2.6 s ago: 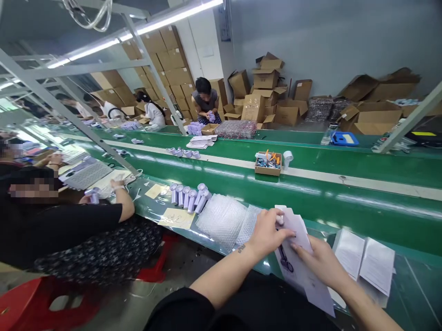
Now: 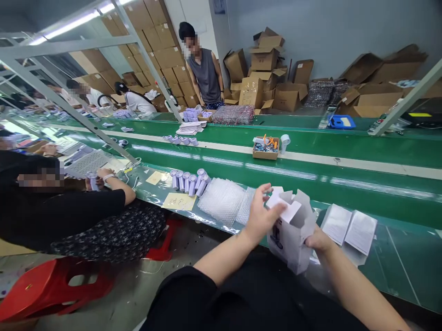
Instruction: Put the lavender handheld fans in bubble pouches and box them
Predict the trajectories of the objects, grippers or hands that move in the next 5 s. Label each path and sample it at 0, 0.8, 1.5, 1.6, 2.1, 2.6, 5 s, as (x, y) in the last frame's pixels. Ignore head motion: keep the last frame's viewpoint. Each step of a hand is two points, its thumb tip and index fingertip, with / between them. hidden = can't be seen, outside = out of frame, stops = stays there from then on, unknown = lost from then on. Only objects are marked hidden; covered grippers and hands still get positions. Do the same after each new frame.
white printed fan box: (291, 232) (312, 232) (294, 237) (292, 238) (284, 234) (282, 227) (341, 263)
left hand: (284, 205)/(269, 187) (325, 269)/(300, 215) (288, 226)/(291, 211) (285, 225)/(282, 215) (273, 229)/(269, 222) (264, 222)/(276, 216) (306, 237)/(299, 251)
right hand: (307, 244)/(278, 207) (312, 256)/(304, 215) (318, 247)/(286, 218) (312, 242)/(284, 219) (304, 255)/(273, 227) (295, 250)/(263, 216) (386, 298)/(372, 299)

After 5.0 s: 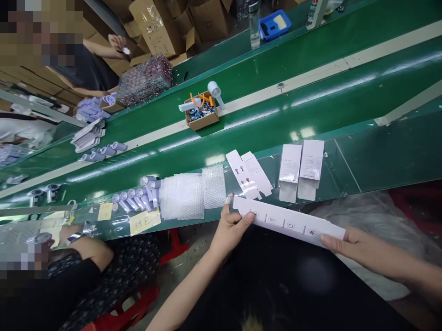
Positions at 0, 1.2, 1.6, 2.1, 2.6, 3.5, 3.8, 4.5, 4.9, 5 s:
white printed fan box: (287, 222) (267, 204) (248, 208) (242, 219) (224, 233) (234, 215) (227, 218) (219, 234) (216, 249) (216, 253)
left hand: (251, 214)/(250, 228) (234, 190)/(214, 165) (216, 208)/(215, 185) (184, 229)/(189, 220) (196, 239)/(192, 219) (202, 233)/(205, 205) (200, 233)/(205, 199) (191, 252)/(203, 213) (194, 261)/(197, 232) (193, 263)/(197, 237)
right hand: (323, 240)/(315, 240) (266, 214)/(253, 178) (248, 222)/(240, 189) (246, 226)/(242, 189) unknown

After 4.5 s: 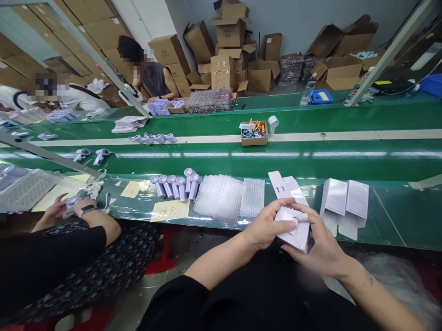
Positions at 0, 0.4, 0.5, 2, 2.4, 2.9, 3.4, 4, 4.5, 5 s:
white printed fan box: (294, 229) (286, 245) (285, 249) hidden (310, 198) stops
white printed fan box: (287, 190) (287, 190) (287, 190) (292, 191) (345, 178) (299, 185) (259, 224) (225, 212) (242, 205) (253, 213)
left hand: (297, 225)/(293, 200) (288, 239)/(283, 217) (287, 241)/(284, 221) unknown
right hand: (288, 242)/(295, 209) (282, 257)/(287, 218) (281, 259)/(288, 220) (297, 184)/(299, 179) (358, 163)/(356, 158) (338, 179)/(331, 166) (245, 215)/(245, 217) (242, 232)/(223, 197) (248, 218)/(232, 192) (260, 219)/(230, 197)

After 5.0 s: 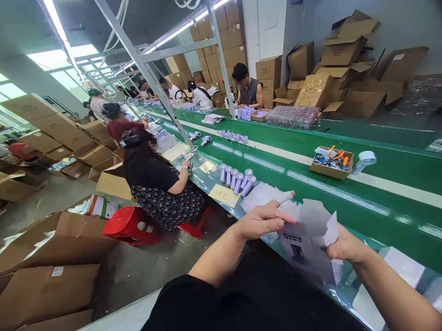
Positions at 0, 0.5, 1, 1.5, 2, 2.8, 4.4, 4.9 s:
white printed fan box: (311, 241) (307, 248) (307, 254) (305, 253) (297, 236) (283, 234) (372, 275) (374, 273)
right hand: (327, 250)/(292, 212) (326, 266)/(289, 233) (320, 271)/(297, 239) (318, 258)/(304, 215) (299, 261)/(298, 239) (277, 246)/(279, 206) (380, 269)/(395, 247) (395, 270)/(392, 259)

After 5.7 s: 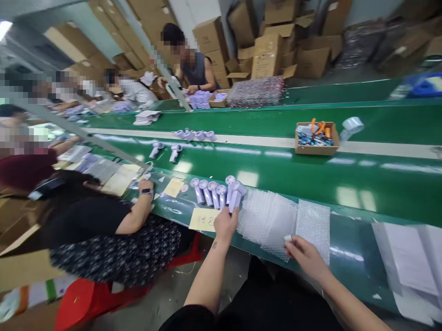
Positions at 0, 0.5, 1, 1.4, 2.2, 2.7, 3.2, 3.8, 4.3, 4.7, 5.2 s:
white printed fan box: (388, 257) (388, 257) (388, 257) (388, 257) (388, 257) (359, 208) (380, 182) (419, 181) (393, 170) (390, 174) (390, 174)
lavender handheld fan: (236, 196) (377, 278) (356, 288) (376, 297) (374, 277) (318, 197) (376, 169) (401, 170) (372, 170) hidden hidden
lavender handheld fan: (230, 188) (230, 188) (230, 188) (230, 188) (230, 188) (230, 188) (230, 188) (230, 188) (230, 188) (231, 186) (303, 211)
clear bubble pouch: (314, 228) (312, 229) (330, 226) (349, 230) (378, 278) (321, 197) (379, 168) (400, 166) (372, 168) hidden hidden
clear bubble pouch: hidden hidden hidden hidden (285, 223) (285, 223) (285, 223) (285, 223) (285, 223) (285, 223) (275, 222)
left hand: (239, 209)/(235, 215) (307, 256)/(309, 255) (328, 244)/(330, 247) (350, 271)/(355, 270) (377, 286)/(379, 264) (312, 189)/(303, 188) (378, 171)/(370, 167) (424, 177)/(418, 169) (338, 188)/(334, 190) (237, 198)/(232, 195) (284, 254)/(282, 240)
right hand: (287, 242)/(283, 243) (377, 273)/(376, 267) (358, 279)/(349, 263) (374, 278)/(370, 268) (419, 300)/(402, 298) (386, 211)/(370, 199) (391, 188)/(381, 165) (390, 190)/(387, 174) (384, 182)/(385, 168) unknown

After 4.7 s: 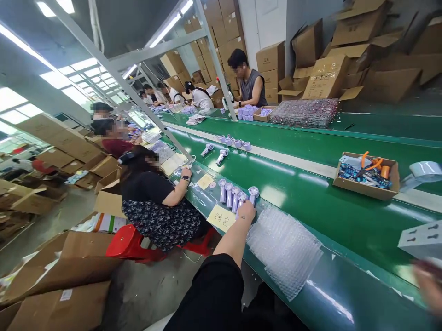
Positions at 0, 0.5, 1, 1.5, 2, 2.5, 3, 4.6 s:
lavender handheld fan: (253, 196) (322, 248) outside outside outside outside outside outside
clear bubble pouch: (290, 256) (286, 246) (321, 262) (374, 295) outside outside outside outside
left hand: (255, 209)/(251, 205) (288, 284)/(290, 269) (310, 276)/(313, 278) (365, 314)/(368, 313) outside outside outside outside

